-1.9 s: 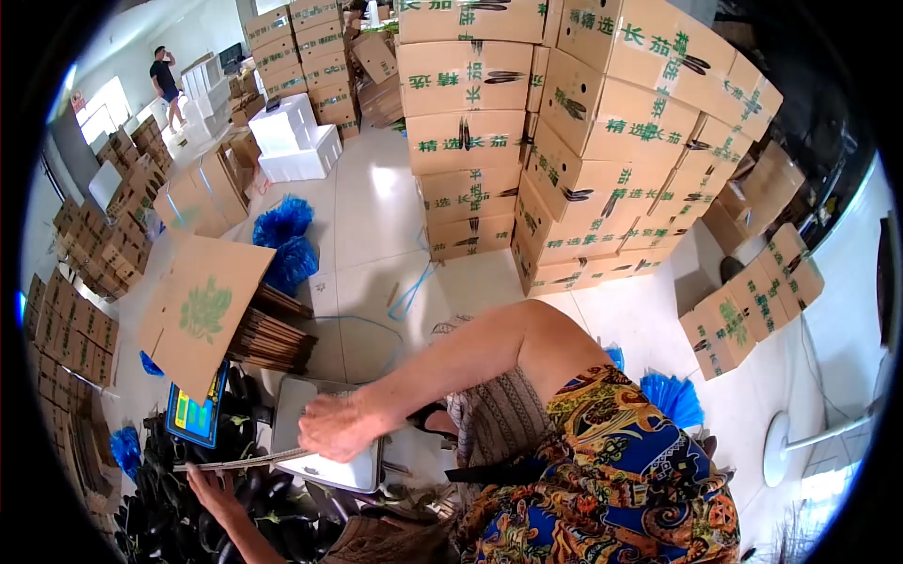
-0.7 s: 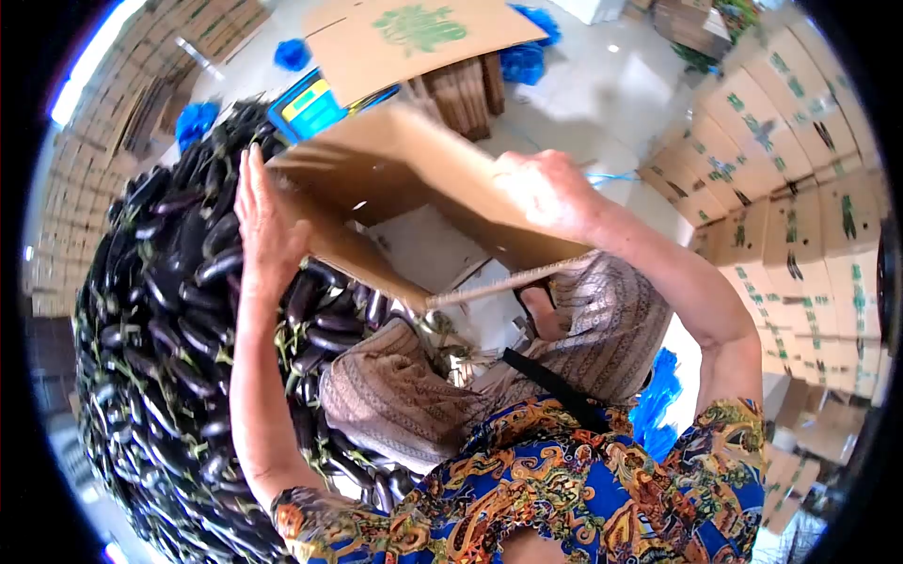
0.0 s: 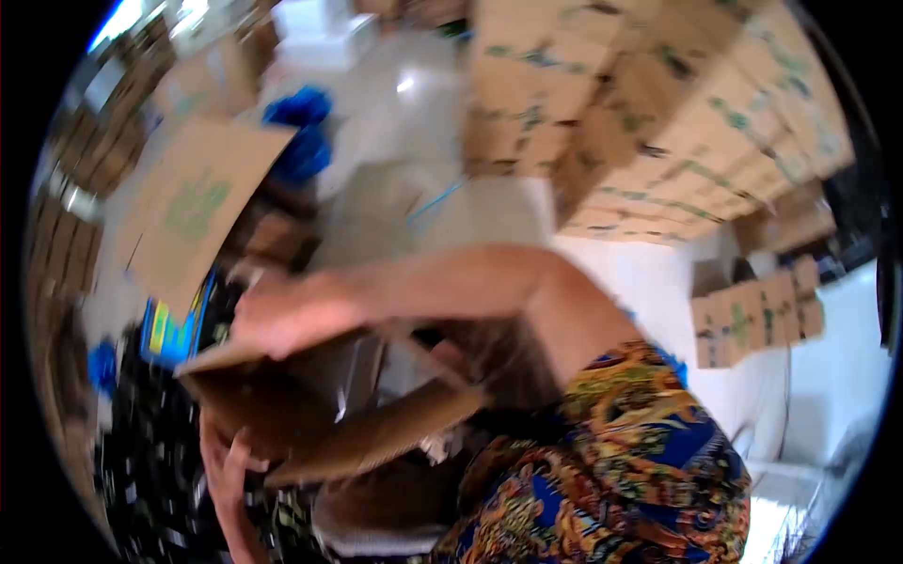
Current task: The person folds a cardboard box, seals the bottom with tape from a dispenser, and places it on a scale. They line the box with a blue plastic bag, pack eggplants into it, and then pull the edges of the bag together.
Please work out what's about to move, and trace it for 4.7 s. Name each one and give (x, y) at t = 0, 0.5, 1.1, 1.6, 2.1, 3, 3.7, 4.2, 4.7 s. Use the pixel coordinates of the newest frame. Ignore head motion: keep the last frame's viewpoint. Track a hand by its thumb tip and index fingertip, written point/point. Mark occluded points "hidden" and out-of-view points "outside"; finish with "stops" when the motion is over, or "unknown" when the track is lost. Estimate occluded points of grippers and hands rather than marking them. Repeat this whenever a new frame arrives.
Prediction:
brown cardboard box: (332, 402) (319, 381) (317, 363) (327, 366) (309, 359) (305, 367) (307, 347) (318, 346) (325, 347)
left hand: (239, 430)/(219, 395) (283, 411)/(263, 399) (281, 398)/(275, 403) (192, 494)/(208, 436) (236, 385)/(217, 379) (235, 374)/(227, 358) (220, 369)/(209, 363) (222, 362)/(215, 357) (226, 360)/(220, 354)
right hand: (271, 345)/(266, 337) (259, 305)/(266, 293) (348, 347)/(349, 318) (339, 373)/(284, 379) (263, 320)/(235, 303) (330, 355)/(295, 305) (392, 271)/(381, 270) (493, 297)/(489, 278) (479, 320)/(468, 290)

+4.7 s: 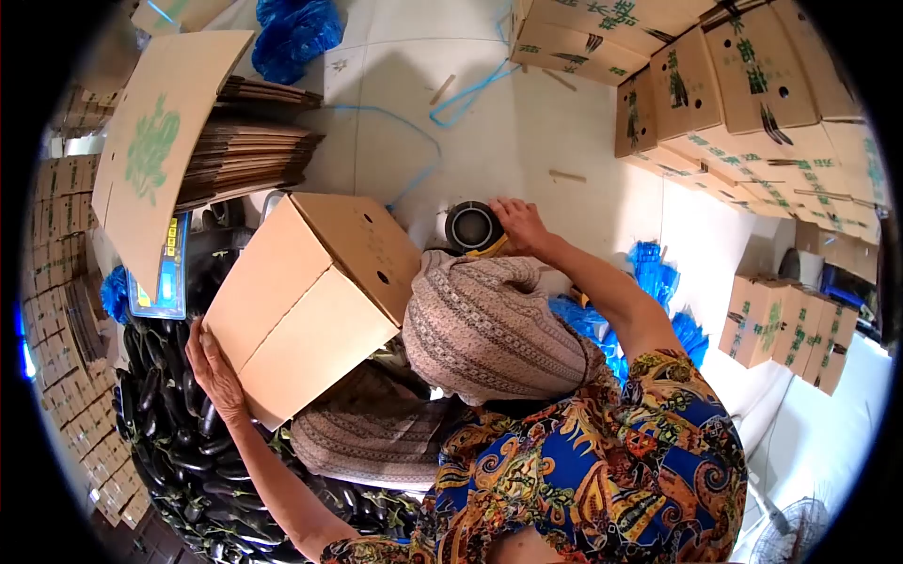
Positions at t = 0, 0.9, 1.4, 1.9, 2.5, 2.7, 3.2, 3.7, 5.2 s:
brown cardboard box: (308, 303) (309, 300) (293, 319) (281, 337) (265, 371) (266, 374) (266, 374) (290, 356) (313, 296)
yellow tape dispenser: (476, 228) (530, 220) (515, 188) (292, 176) (201, 369) (207, 376) (205, 371) (197, 329) (393, 160)
yellow tape dispenser: (603, 301) (603, 301) (603, 301) (603, 301) hidden hidden hidden hidden (610, 284)
left hand: (204, 333)/(199, 319) (202, 332)/(199, 318) (203, 340)/(198, 327) (214, 347)/(209, 336) (203, 351)/(197, 337) (173, 419)/(184, 385) (205, 389)/(228, 377) (215, 359)/(187, 343) (224, 330)/(202, 311)
right hand: (504, 244)/(496, 208) (547, 227)/(553, 205) (524, 207)/(530, 188) (346, 193)/(308, 148) (232, 382)/(191, 342) (244, 389)/(200, 346) (240, 385)/(201, 336) (226, 358)/(192, 297) (624, 286)/(621, 268)

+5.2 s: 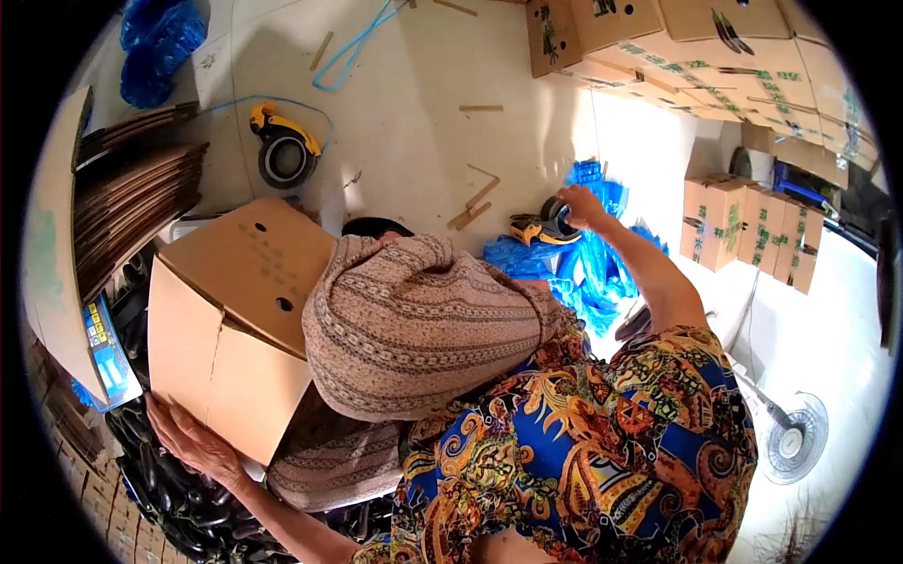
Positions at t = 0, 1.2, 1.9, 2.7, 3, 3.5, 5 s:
brown cardboard box: (237, 331) (226, 351) (211, 526) (213, 414) (218, 396) (219, 387) (219, 466)
yellow tape dispenser: (550, 221) (334, 210) outside (145, 504) (118, 451) (127, 389) (201, 549)
left hand: (171, 409)/(148, 395) (174, 418)/(150, 400) (222, 528)/(172, 475) (189, 448)/(174, 451) (183, 438)/(159, 428) (182, 448)/(158, 430) (178, 496)/(168, 474)
right hand: (567, 214)/(560, 195) (412, 164)/(377, 164) (179, 368)/(180, 324) (124, 396)/(101, 341) (108, 308)/(101, 268) (157, 221)/(172, 214) (211, 470)/(164, 466)

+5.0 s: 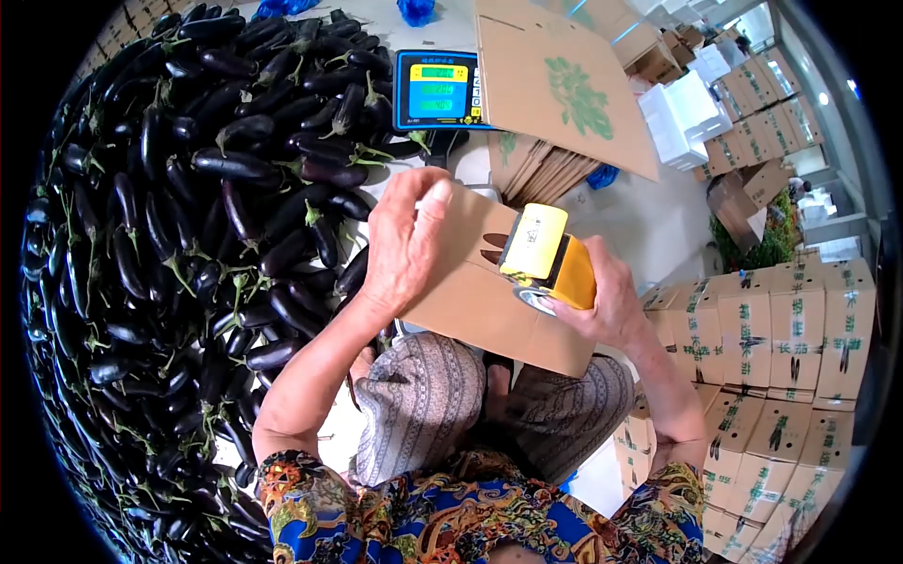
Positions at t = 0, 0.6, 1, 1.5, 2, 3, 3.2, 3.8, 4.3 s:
brown cardboard box: (480, 282) (470, 290) (470, 290) (470, 290) (453, 274) (454, 271) (442, 261) (576, 288) (620, 300)
yellow tape dispenser: (546, 261) (523, 256) (524, 259) (536, 270) (537, 274) (543, 272) (532, 269) (573, 291) (612, 328)
left hand: (440, 188)/(439, 175) (470, 216)/(472, 244) (418, 198)/(419, 216) (336, 197)/(334, 222) (408, 247)/(406, 251) (415, 213)/(414, 212) (457, 180)/(455, 169) (476, 206)/(471, 178) (479, 200)/(466, 172)
right hand: (550, 300)/(573, 249) (534, 294)/(561, 247) (534, 302)/(563, 254) (545, 306)/(566, 260) (534, 303)/(554, 260) (537, 293)/(549, 254) (536, 295)/(551, 254) (600, 327)/(618, 284) (626, 351)/(645, 324)

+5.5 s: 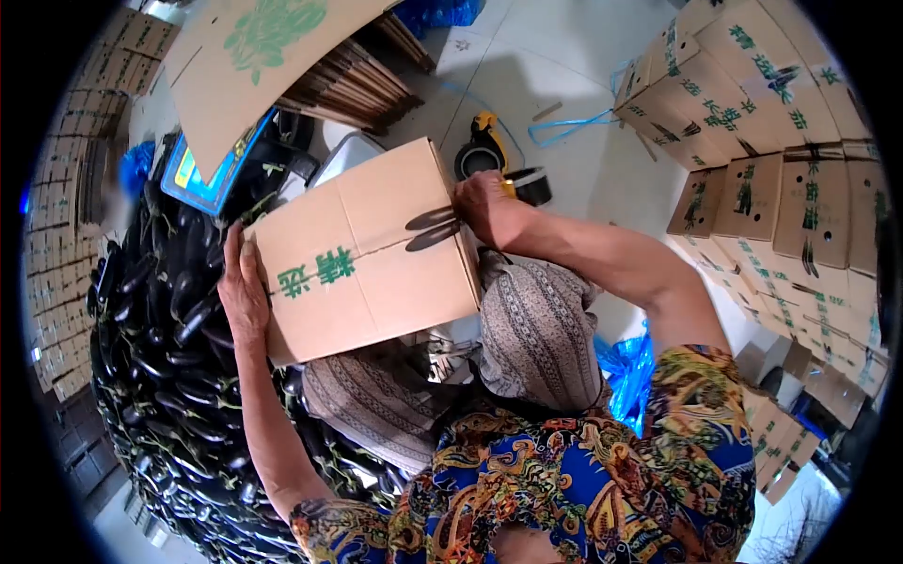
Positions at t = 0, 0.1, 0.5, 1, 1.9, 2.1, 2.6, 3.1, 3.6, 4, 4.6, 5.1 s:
brown cardboard box: (360, 254) (364, 252) (370, 243) (333, 235) (339, 247) (340, 251) (345, 250) (352, 245) (330, 272) (320, 282) (332, 306) (361, 296)
yellow tape dispenser: (519, 188) (525, 197) (578, 228) (575, 212) (575, 212) (575, 212) (575, 212) (575, 212) (575, 212) hidden hidden hidden
left hand: (247, 245)/(237, 222) (243, 244)/(235, 222) (246, 239)/(238, 219) (250, 247)/(236, 229) (242, 246)/(229, 225) (240, 245)/(229, 226) (240, 245)/(231, 226) (235, 242)/(223, 225) (204, 300)/(223, 285) (233, 313)/(244, 300) (256, 344)/(269, 300) (265, 344)/(270, 312)
right hand: (477, 204)/(475, 193) (494, 222)/(493, 213) (569, 232)/(580, 214) (372, 298)/(326, 257) outside/(255, 548) outside/(269, 543) (471, 114)/(449, 106) (440, 153)/(425, 147) (426, 151)/(408, 166) (384, 305)/(395, 281) (400, 415)/(383, 421) (349, 235)/(375, 226)

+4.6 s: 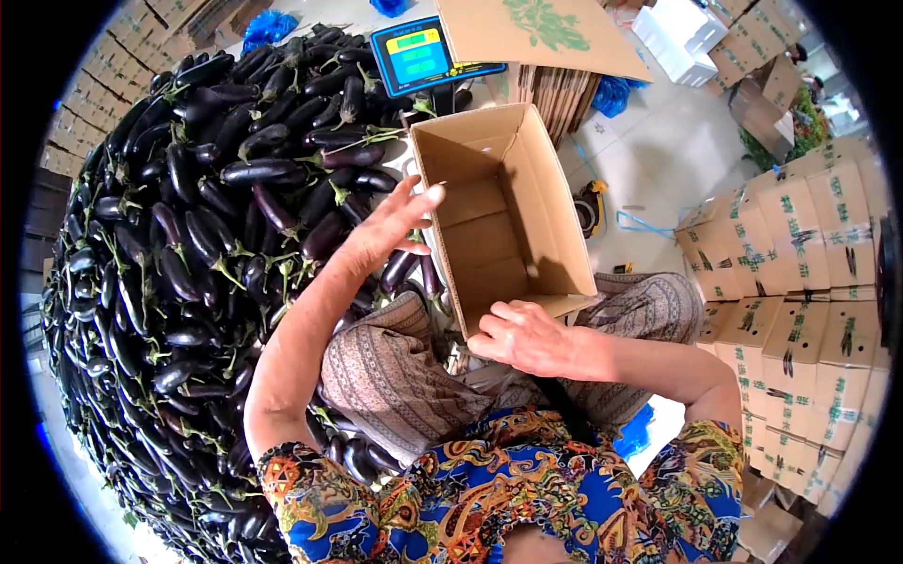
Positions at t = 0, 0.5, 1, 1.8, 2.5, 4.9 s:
brown cardboard box: (501, 219) (486, 231) (483, 242) (478, 246) (517, 235) (517, 235)
left hand: (437, 191)/(421, 183) (430, 201)/(425, 190) (413, 220)/(409, 215) (403, 258)/(425, 261) (381, 385)/(386, 384) (370, 154)/(368, 130)
right hand: (499, 345)/(486, 341) (536, 183)/(542, 194) (559, 188)/(549, 203) (534, 206)/(543, 180) (644, 251)/(646, 250) (663, 357)/(664, 359)

